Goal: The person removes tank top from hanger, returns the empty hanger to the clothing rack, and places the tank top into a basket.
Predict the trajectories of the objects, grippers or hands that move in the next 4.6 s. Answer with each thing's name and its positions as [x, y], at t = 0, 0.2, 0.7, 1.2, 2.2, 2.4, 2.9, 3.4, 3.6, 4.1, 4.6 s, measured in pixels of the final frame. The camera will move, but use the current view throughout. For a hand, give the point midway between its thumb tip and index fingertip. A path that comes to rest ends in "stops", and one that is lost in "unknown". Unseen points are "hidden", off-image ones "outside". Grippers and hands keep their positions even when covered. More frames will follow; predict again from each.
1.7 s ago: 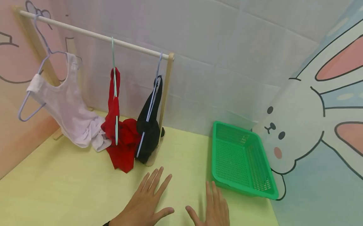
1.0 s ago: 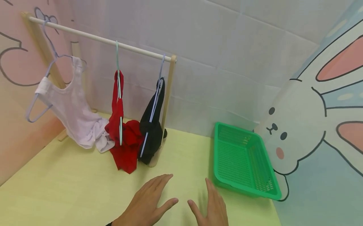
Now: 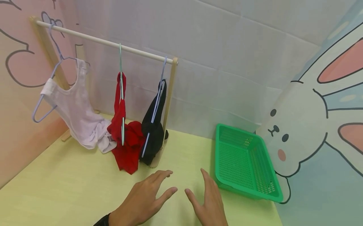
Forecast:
left hand: [174, 181] [174, 182] [170, 180] [162, 176] [141, 147] [140, 141] [138, 128] [142, 117] [144, 113] [149, 113] [152, 110]
right hand: [193, 178] [193, 176] [193, 170] [192, 164] [191, 155] [190, 154] [187, 148] [181, 140] [180, 136] [177, 129] [175, 121]

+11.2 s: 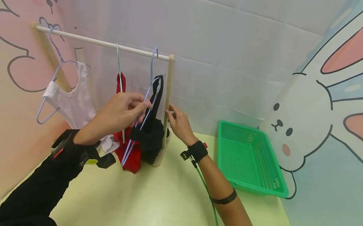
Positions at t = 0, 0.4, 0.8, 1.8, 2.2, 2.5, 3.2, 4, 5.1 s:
black tank top: [151, 133] [150, 135] [149, 137] [147, 140] [145, 142] [144, 145] [142, 149] [140, 154] [139, 158]
light blue plastic hanger: [143, 113] [142, 115] [141, 120] [137, 128] [136, 132] [134, 136] [133, 145] [129, 156] [127, 164]
left hand: [150, 108] [148, 111] [148, 115] [143, 124] [141, 129] [139, 133] [137, 142] [132, 155] [128, 166]

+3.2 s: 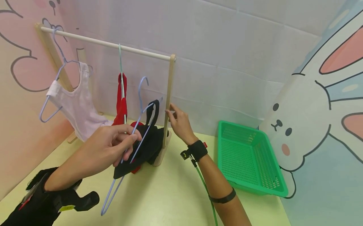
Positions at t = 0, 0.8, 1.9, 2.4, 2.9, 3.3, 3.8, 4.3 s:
black tank top: [144, 148] [141, 152] [140, 156] [139, 157] [139, 159] [139, 161] stops
light blue plastic hanger: [134, 143] [131, 154] [129, 162] [127, 165] [127, 167] [128, 170] stops
left hand: [139, 141] [134, 153] [130, 164] [128, 168] [128, 172] [129, 174] stops

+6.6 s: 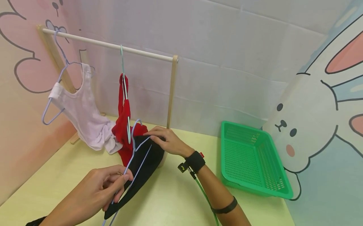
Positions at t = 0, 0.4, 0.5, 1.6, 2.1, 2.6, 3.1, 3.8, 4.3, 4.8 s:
left hand: [131, 180] [130, 180] [130, 180] [129, 182] [129, 182] [129, 183] [129, 183] [128, 185] stops
right hand: [147, 137] [148, 136] [148, 136] [149, 136] [150, 135] [152, 135] [153, 135] stops

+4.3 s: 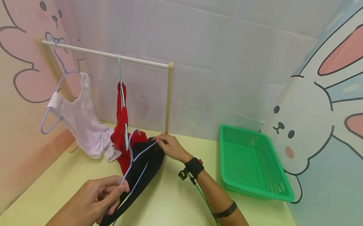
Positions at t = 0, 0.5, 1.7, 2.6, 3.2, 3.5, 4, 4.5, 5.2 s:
light blue plastic hanger: [126, 183] [127, 183] [125, 183] [125, 182] [123, 181] [122, 180] [121, 180] [120, 178] [121, 176]
left hand: [126, 191] [124, 192] [123, 194] [122, 193] [120, 192] [118, 191] [116, 191] [116, 188] [117, 187]
right hand: [153, 141] [154, 142] [155, 142] [156, 142] [156, 142] [156, 142] [156, 143] [155, 146] [146, 157]

